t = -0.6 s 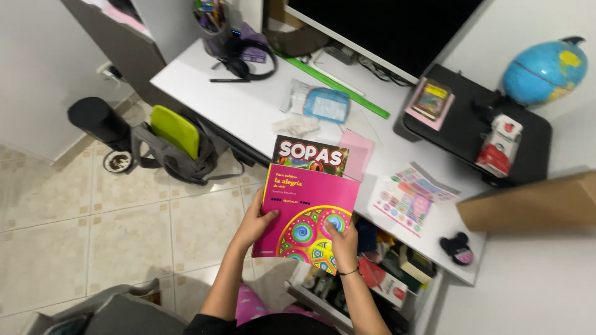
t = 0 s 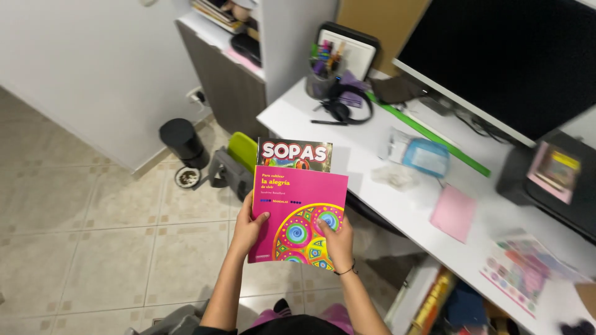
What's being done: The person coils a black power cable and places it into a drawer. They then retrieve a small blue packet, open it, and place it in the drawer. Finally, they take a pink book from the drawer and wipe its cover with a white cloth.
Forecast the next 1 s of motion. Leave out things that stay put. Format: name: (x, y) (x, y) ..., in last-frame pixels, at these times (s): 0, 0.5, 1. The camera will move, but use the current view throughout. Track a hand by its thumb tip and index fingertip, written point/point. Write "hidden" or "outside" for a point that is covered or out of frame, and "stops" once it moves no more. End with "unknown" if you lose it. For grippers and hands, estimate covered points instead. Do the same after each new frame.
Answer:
pink book and SOPAS magazine stack: (296, 205) (258, 169) (250, 122)
left hand: (269, 212)/(258, 186) (233, 180)/(217, 156) (228, 134)/(216, 112)
right hand: (316, 217)/(325, 215) (274, 178)/(285, 175) (259, 126)/(270, 127)

